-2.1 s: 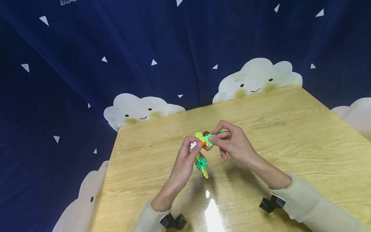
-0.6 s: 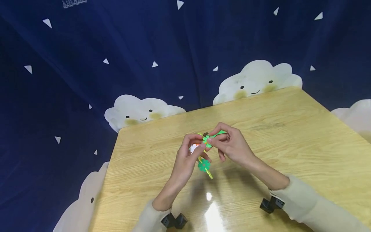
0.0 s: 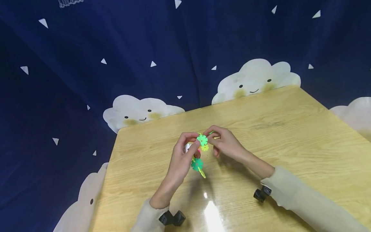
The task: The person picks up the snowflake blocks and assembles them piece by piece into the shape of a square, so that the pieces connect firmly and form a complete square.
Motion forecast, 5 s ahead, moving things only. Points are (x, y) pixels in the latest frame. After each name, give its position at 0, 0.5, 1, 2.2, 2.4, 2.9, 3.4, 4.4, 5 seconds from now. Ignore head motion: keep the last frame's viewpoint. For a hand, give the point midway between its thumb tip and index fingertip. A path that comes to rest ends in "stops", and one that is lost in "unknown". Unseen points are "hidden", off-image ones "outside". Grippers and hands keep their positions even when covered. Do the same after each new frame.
yellow snowflake block: (205, 148) (205, 148) (205, 148) (210, 151) (211, 150) (213, 135) (214, 131) (213, 135) (212, 135)
left hand: (201, 139) (199, 137) (196, 137) (200, 137) (200, 137) (199, 136) (205, 140) (209, 141) (209, 140)
right hand: (207, 138) (208, 142) (207, 142) (211, 153) (211, 151) (212, 134) (215, 130) (214, 135) (213, 133)

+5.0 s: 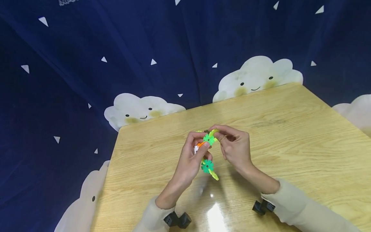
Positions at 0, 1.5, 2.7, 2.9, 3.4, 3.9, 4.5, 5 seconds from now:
green snowflake block: (209, 140) (207, 149) (199, 150) stops
yellow snowflake block: (212, 133) (208, 139) (202, 138) stops
left hand: (210, 139) (212, 144) (203, 144) (203, 144) (202, 144) (202, 145) (203, 145) (204, 145)
right hand: (213, 131) (213, 138) (216, 136) (215, 138) (217, 139) (217, 139) (217, 140) (216, 136)

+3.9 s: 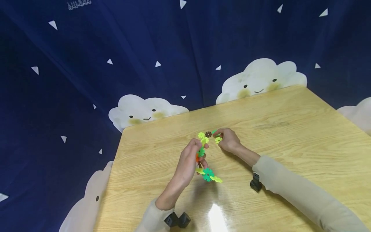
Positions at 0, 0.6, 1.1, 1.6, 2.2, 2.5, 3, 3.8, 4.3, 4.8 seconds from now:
multicolored snowflake block assembly: (202, 162) (203, 162) (204, 163) (205, 163) (209, 164) (210, 164) (212, 164) (214, 165) (212, 167) (204, 166)
green snowflake block: (201, 152) (203, 153) (204, 152) (205, 153) (209, 155) (210, 155) (212, 156) (214, 159) (210, 164) (201, 160)
yellow snowflake block: (205, 140) (205, 140) (205, 140) (207, 141) (211, 144) (211, 144) (212, 144) (214, 146) (209, 152) hidden
yellow snowflake block: (219, 139) (219, 141) (218, 138) (216, 136) (216, 135) (215, 137) (215, 139) (213, 141) (208, 142) (199, 143)
left hand: (205, 145) (206, 146) (208, 146) (210, 146) (214, 148) (214, 147) (215, 149) (216, 149) (210, 144) (202, 143)
right hand: (220, 140) (220, 141) (219, 137) (217, 134) (217, 134) (216, 136) (217, 139) (215, 139) (208, 143) (221, 122)

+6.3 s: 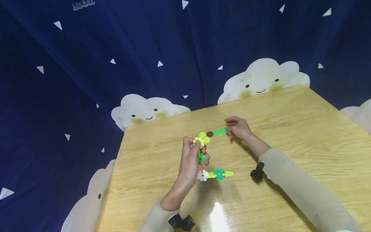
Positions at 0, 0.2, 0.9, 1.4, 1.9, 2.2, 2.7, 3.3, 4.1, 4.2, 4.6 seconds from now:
multicolored snowflake block assembly: (203, 162) (203, 163) (204, 163) (204, 162) (205, 162) (207, 163) (209, 163) (209, 163) stops
green snowflake block: (201, 158) (201, 159) (201, 159) (201, 158) (203, 158) (205, 158) (207, 159) (207, 159) (209, 159) stops
yellow snowflake block: (198, 142) (198, 142) (199, 143) (199, 142) (201, 141) (202, 141) (204, 142) (206, 143) (207, 144) stops
green snowflake block: (224, 131) (224, 131) (226, 132) (229, 136) (227, 136) (225, 134) (220, 137) (218, 141) (214, 143) stops
left hand: (199, 143) (199, 143) (200, 143) (199, 142) (201, 142) (202, 142) (204, 142) (206, 142) (211, 139) stops
right hand: (227, 125) (225, 127) (226, 132) (230, 134) (229, 134) (227, 133) (224, 136) (223, 141) (220, 145) stops

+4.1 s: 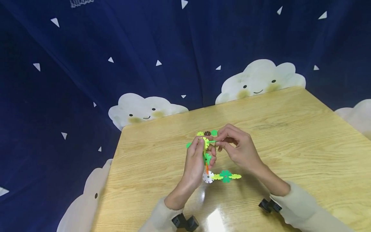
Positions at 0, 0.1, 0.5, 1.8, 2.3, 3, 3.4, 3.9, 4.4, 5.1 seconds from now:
green snowflake block: (208, 159) (208, 159) (208, 161) (204, 161) stops
yellow snowflake block: (206, 143) (206, 143) (207, 144) (195, 145) (193, 144) stops
green snowflake block: (212, 142) (212, 142) (213, 143) hidden hidden (204, 140) stops
left hand: (209, 139) (209, 139) (211, 140) (205, 137) (202, 138) stops
right hand: (218, 144) (219, 144) (220, 144) (206, 141) (219, 117) (221, 123) (216, 129) (216, 133) (219, 134) (219, 131)

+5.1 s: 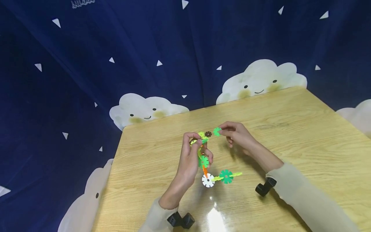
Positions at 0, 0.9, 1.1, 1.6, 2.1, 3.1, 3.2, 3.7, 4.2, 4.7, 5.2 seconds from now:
multicolored snowflake block assembly: (205, 164) (205, 164) (206, 164) (207, 165) (206, 166) (207, 168) (205, 169) (198, 171) (194, 171) stops
green snowflake block: (203, 162) (204, 161) (204, 162) (206, 164) (204, 165) (205, 167) (203, 169) (195, 170) stops
green snowflake block: (217, 132) (216, 136) (214, 136) (214, 140) (214, 141) (204, 142) (203, 143) (197, 145) (194, 144) (192, 144) (196, 145)
left hand: (202, 139) (202, 139) (202, 139) (206, 142) (205, 143) (204, 143) (203, 143) (196, 144) stops
right hand: (219, 131) (218, 134) (217, 135) (216, 139) (215, 140) (204, 141) (201, 142) (205, 130) (206, 136) (202, 146) (199, 151)

